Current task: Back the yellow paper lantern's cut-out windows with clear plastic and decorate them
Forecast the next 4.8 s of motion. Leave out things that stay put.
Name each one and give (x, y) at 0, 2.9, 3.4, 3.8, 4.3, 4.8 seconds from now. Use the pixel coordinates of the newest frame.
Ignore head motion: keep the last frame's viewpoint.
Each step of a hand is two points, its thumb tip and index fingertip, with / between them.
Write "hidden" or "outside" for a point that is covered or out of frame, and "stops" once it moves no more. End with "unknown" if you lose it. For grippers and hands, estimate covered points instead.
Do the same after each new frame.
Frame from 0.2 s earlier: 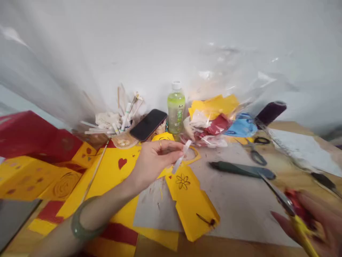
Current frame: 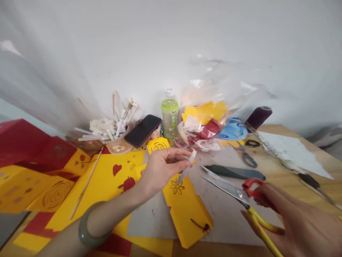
white tape roll: (185, 170) (210, 171) (205, 163) (212, 169) stops
left hand: (191, 163)/(192, 156) (213, 155)/(216, 159) (209, 154)/(207, 157) (195, 165)/(194, 167) (181, 175)/(180, 180) (180, 185)/(182, 187)

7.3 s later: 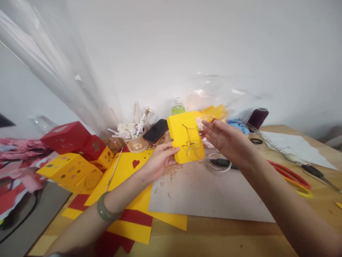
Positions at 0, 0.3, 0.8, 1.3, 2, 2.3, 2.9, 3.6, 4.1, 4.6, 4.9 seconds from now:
unfolded yellow paper lantern with cut-outs: (189, 146) (187, 150) (184, 148) (184, 146) (181, 144) (181, 144) (179, 142) stops
left hand: (182, 149)/(184, 145) (182, 149)/(184, 143) (181, 149)/(186, 145) (180, 145)/(180, 147) (178, 141)/(179, 136) (175, 141)/(177, 138) (170, 140)/(171, 139) (169, 140)/(169, 140) (168, 139)/(167, 146) (168, 138)/(167, 142) (169, 136)/(167, 140)
right hand: (213, 120)/(209, 124) (204, 138)/(204, 144) (191, 148)/(194, 154) (199, 137)/(201, 141) (190, 142)/(193, 147) (190, 141)/(193, 146) (194, 140)/(197, 145) (193, 138)/(197, 142) (188, 145)/(194, 148) (192, 134)/(195, 139) (192, 138)/(195, 141)

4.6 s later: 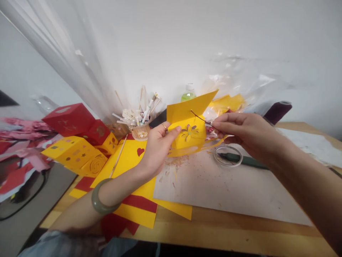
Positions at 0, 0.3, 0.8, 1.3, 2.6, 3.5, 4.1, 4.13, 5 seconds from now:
unfolded yellow paper lantern with cut-outs: (189, 132) (190, 130) (190, 129) (191, 122) (190, 120) (204, 152) (205, 158) (205, 158) (209, 155)
dark red string: (201, 119) (201, 123) (205, 109) (204, 110) (212, 99) (224, 195) (215, 200) (215, 200) (215, 186)
left hand: (182, 127)/(181, 131) (183, 125)/(180, 129) (183, 123)/(185, 121) (184, 115)/(186, 115) (186, 113)/(186, 121) (199, 168)/(210, 184) (202, 169)/(203, 156) (204, 170)/(204, 156) (212, 162)/(207, 147)
right hand: (209, 124)/(213, 130) (208, 128)/(211, 132) (232, 107)/(235, 111) (214, 123)/(218, 129) (258, 99)/(259, 104) (228, 170)/(234, 177) (224, 184)/(222, 188) (223, 185)/(223, 189) (219, 170)/(214, 172)

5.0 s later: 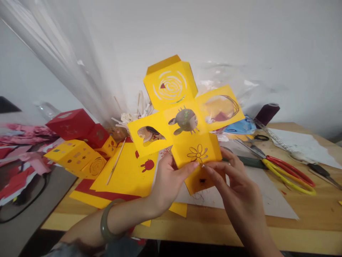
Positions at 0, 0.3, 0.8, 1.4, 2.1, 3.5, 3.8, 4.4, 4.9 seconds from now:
unfolded yellow paper lantern with cut-outs: (198, 153) (196, 153) (197, 154) (195, 156) (197, 161) (199, 171) (191, 157) (202, 136) (204, 139)
dark red string: (203, 181) (200, 177) (202, 184) (202, 185) hidden hidden (191, 124) (203, 102) (201, 110)
left hand: (200, 160)/(196, 147) (201, 158)/(197, 148) (200, 162)/(198, 149) (200, 162)/(196, 152) (199, 166)/(196, 158) unknown
right hand: (207, 167)/(203, 169) (204, 163)/(201, 168) (204, 166)/(202, 170) (204, 167)/(202, 170) (203, 166)/(216, 167) (210, 168)/(205, 156) (219, 157)/(210, 158) (209, 137)/(208, 138) (207, 134)/(203, 132)

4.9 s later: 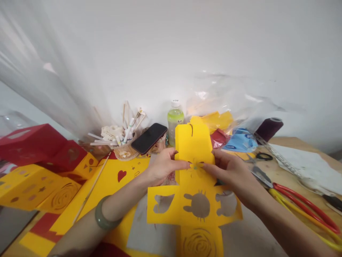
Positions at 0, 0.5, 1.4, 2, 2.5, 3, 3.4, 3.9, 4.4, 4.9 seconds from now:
unfolded yellow paper lantern with cut-outs: (196, 169) (196, 173) (197, 175) (198, 175) (198, 177) (196, 185) (196, 186) (197, 185) (197, 186) (196, 180)
dark red string: (192, 130) (192, 138) (195, 140) (196, 138) (194, 140) stops
left hand: (196, 165)/(194, 156) (196, 169)/(195, 161) (198, 177)/(197, 165) (198, 170)/(197, 162) (198, 169)/(197, 162) (199, 174)/(200, 164) (200, 177)/(203, 164) (198, 178)/(202, 166) (198, 178)/(201, 168) (193, 159)/(195, 166)
right hand: (199, 163)/(195, 157) (200, 167)/(194, 160) (199, 175)/(194, 168) (202, 170)/(197, 169) (203, 173)/(194, 166) (199, 173)/(190, 171) (202, 173)/(192, 174) (201, 173)/(195, 177) (204, 171)/(200, 175) (204, 165)/(199, 172)

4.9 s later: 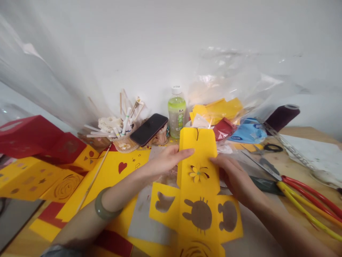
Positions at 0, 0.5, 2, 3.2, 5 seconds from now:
scissors with red and yellow handles: (280, 180) (280, 180) (280, 180) (282, 181) outside
unfolded yellow paper lantern with cut-outs: (198, 173) (204, 161) (197, 173) (181, 187) (169, 191)
dark red string: (197, 133) (208, 122) (198, 136) hidden hidden
left hand: (195, 152)/(197, 158) (188, 181)/(188, 164) (167, 187)/(168, 173) (158, 158)/(162, 151) (309, 168)/(293, 156)
right hand: (208, 157)/(202, 164) (219, 145)/(208, 154) (239, 199)/(229, 187) (284, 184)/(275, 168) unknown

